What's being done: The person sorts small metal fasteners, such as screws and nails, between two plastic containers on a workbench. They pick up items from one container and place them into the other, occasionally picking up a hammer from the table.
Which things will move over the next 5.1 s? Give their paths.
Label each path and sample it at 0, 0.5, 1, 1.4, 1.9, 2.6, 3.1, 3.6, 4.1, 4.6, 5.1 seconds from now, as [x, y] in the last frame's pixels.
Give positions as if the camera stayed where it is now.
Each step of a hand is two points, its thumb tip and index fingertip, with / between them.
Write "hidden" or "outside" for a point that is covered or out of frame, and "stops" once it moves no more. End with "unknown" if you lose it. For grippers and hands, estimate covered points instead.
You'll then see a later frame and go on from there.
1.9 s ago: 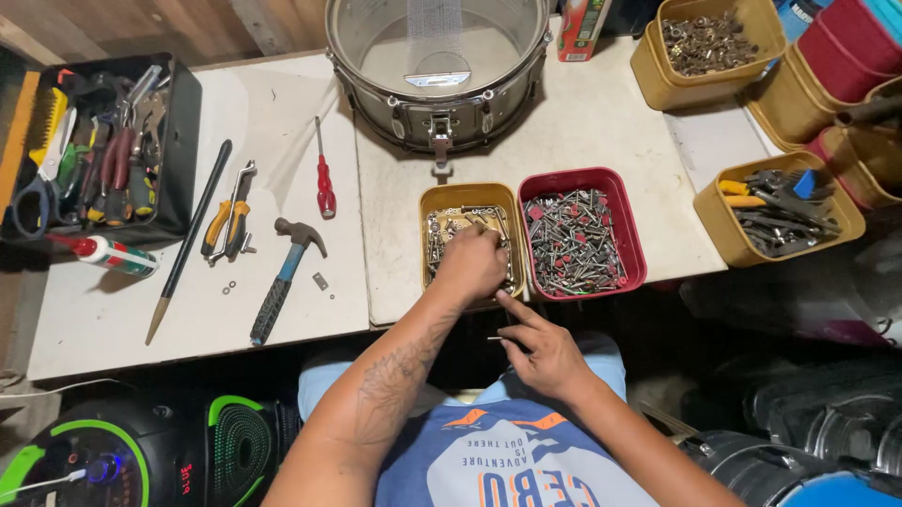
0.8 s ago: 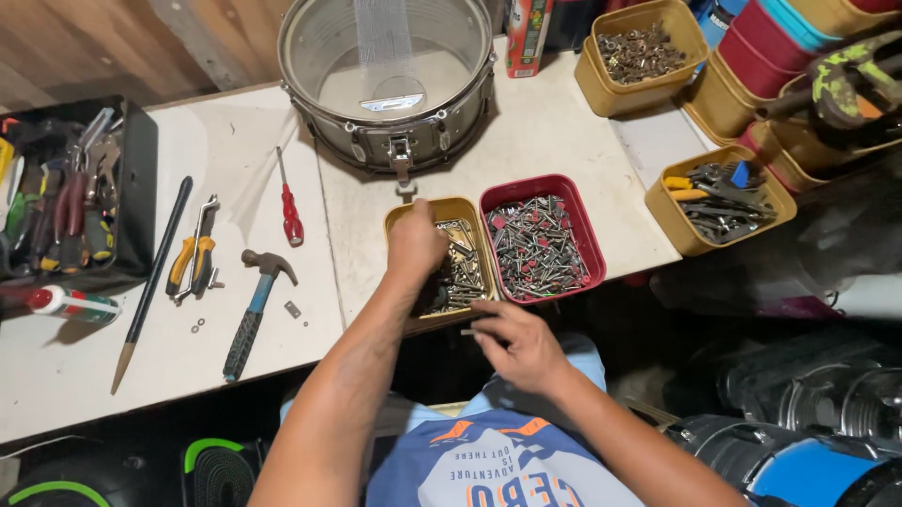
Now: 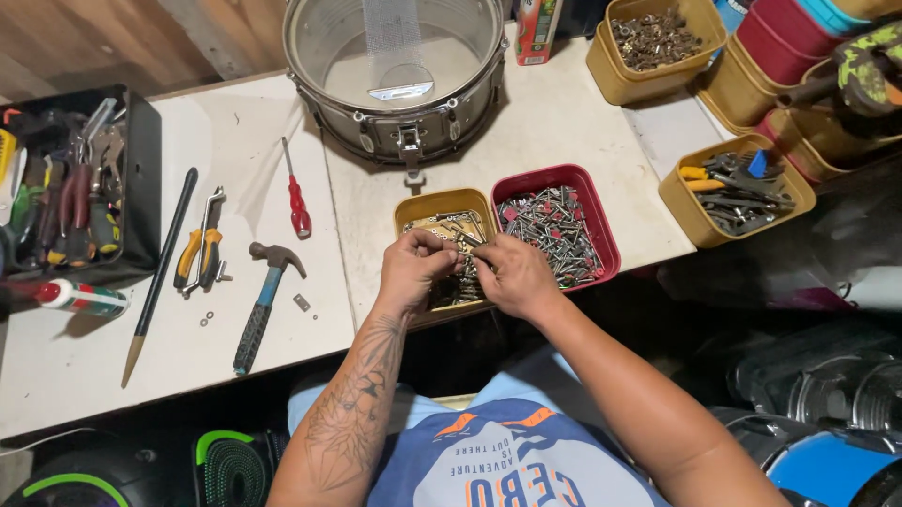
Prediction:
left hand: [455, 253]/[440, 243] [457, 256]/[442, 242] [461, 255]/[445, 245] [461, 255]/[447, 246] [457, 254]/[449, 247] [455, 251]/[453, 245] [455, 253]/[453, 246] [457, 257]/[449, 242] [464, 247]/[461, 256] stops

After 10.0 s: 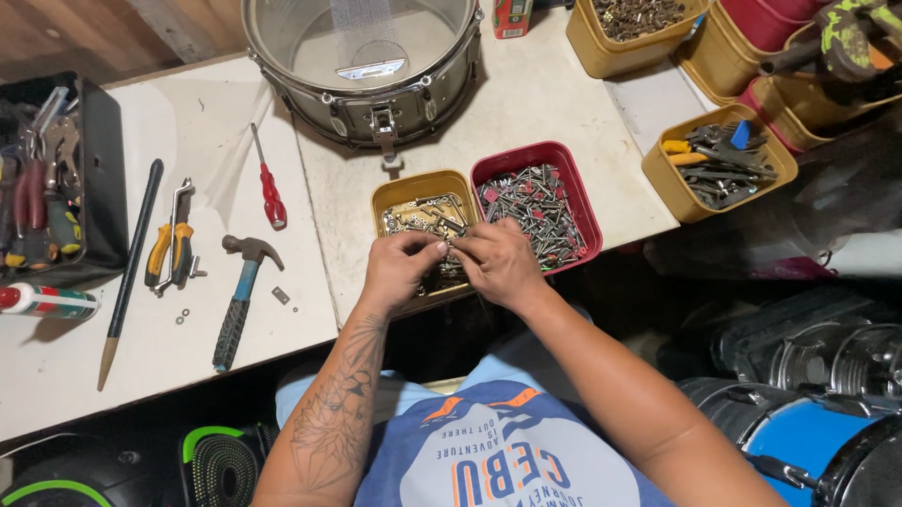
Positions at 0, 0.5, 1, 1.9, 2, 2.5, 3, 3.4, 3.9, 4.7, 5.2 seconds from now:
right hand: [453, 251]/[451, 245] [452, 251]/[451, 248] [451, 250]/[451, 249] [452, 249]/[450, 245] [452, 248]/[450, 245] [449, 250]/[451, 246] [449, 250]/[450, 247] [450, 253]/[450, 251] [450, 251]/[449, 237] [457, 243]/[462, 246] [458, 244]/[468, 255]

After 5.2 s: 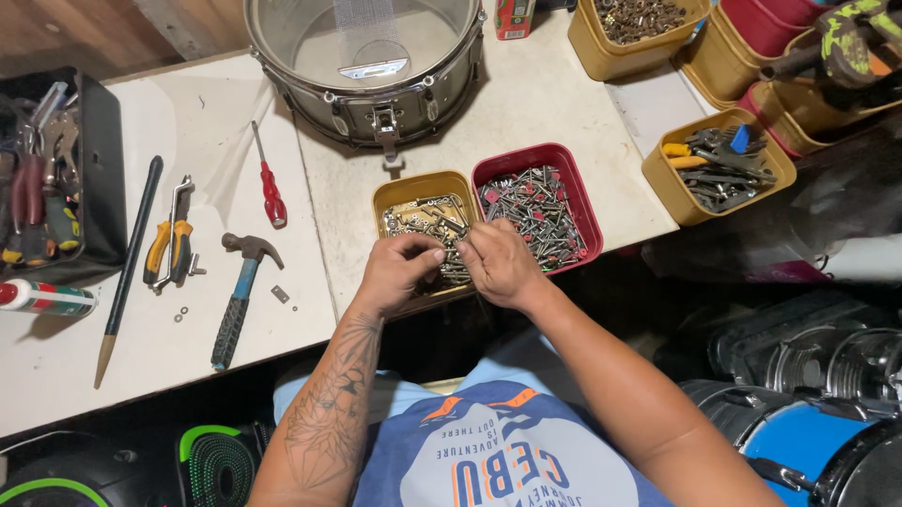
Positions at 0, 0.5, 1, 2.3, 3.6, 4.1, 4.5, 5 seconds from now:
small silver screw: hidden hidden hidden hidden [457, 236] [455, 238] [545, 211] hidden
left hand: [444, 255]/[443, 247] [438, 243]/[442, 257] [444, 244]/[445, 253] [434, 240]/[435, 245] [451, 250]/[447, 235] [446, 247]/[440, 231] stops
right hand: [459, 244]/[468, 255] [451, 255]/[453, 249] [452, 259]/[454, 255] [521, 188]/[518, 186] [457, 240]/[462, 224] [453, 245]/[456, 227] [551, 216]/[546, 202] [506, 194]/[508, 185]

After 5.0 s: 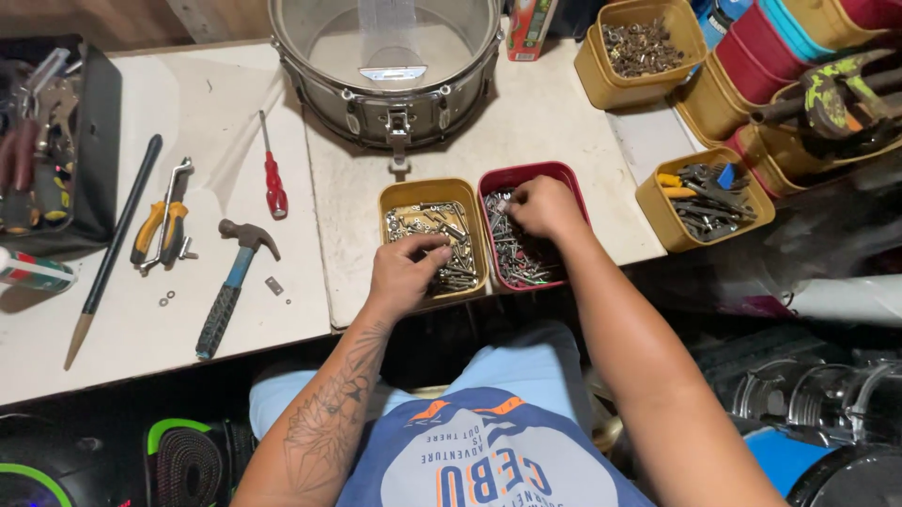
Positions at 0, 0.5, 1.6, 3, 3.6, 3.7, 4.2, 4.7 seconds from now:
small silver screw: [503, 206] [514, 206] [460, 253] [536, 232] [535, 235] [535, 238] hidden hidden
right hand: [510, 208]/[511, 200] [510, 213]/[514, 205] [461, 262]/[461, 249] [538, 239]/[538, 224] [537, 244]/[538, 227] [535, 243]/[537, 227] [535, 247]/[536, 234] [533, 249]/[537, 241]

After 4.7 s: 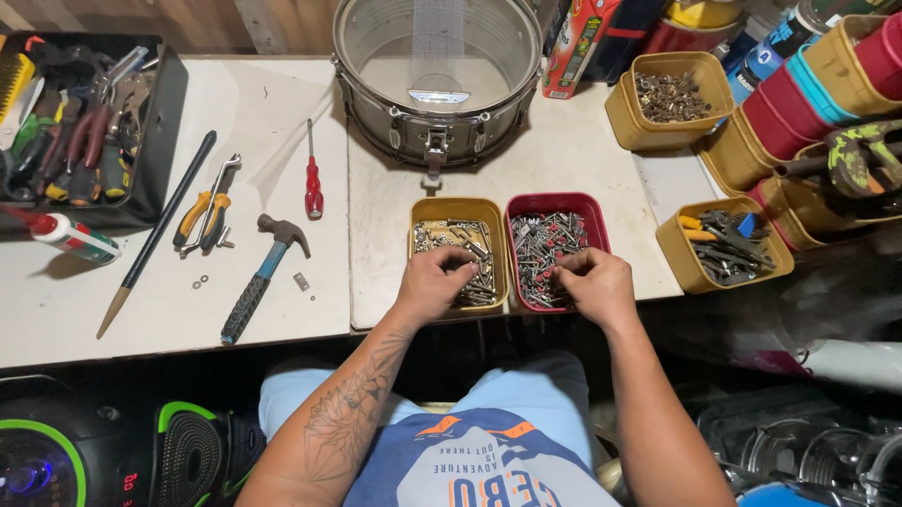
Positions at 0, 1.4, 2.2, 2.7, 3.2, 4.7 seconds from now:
small metal nut: [475, 262] [461, 268] [460, 280] [465, 283] [466, 282] [482, 269]
small silver screw: [554, 269] [473, 267] [478, 278] [481, 280] [479, 279] [489, 268]
left hand: [474, 269]/[474, 256] [464, 272]/[462, 262] [460, 282]/[458, 274] [467, 288]/[465, 278] [465, 289]/[466, 274] [483, 277]/[476, 261]
right hand: [554, 272]/[559, 265] [475, 270]/[476, 262] [485, 281]/[479, 272] [487, 283]/[482, 277] [486, 281]/[481, 275] [493, 273]/[491, 265]

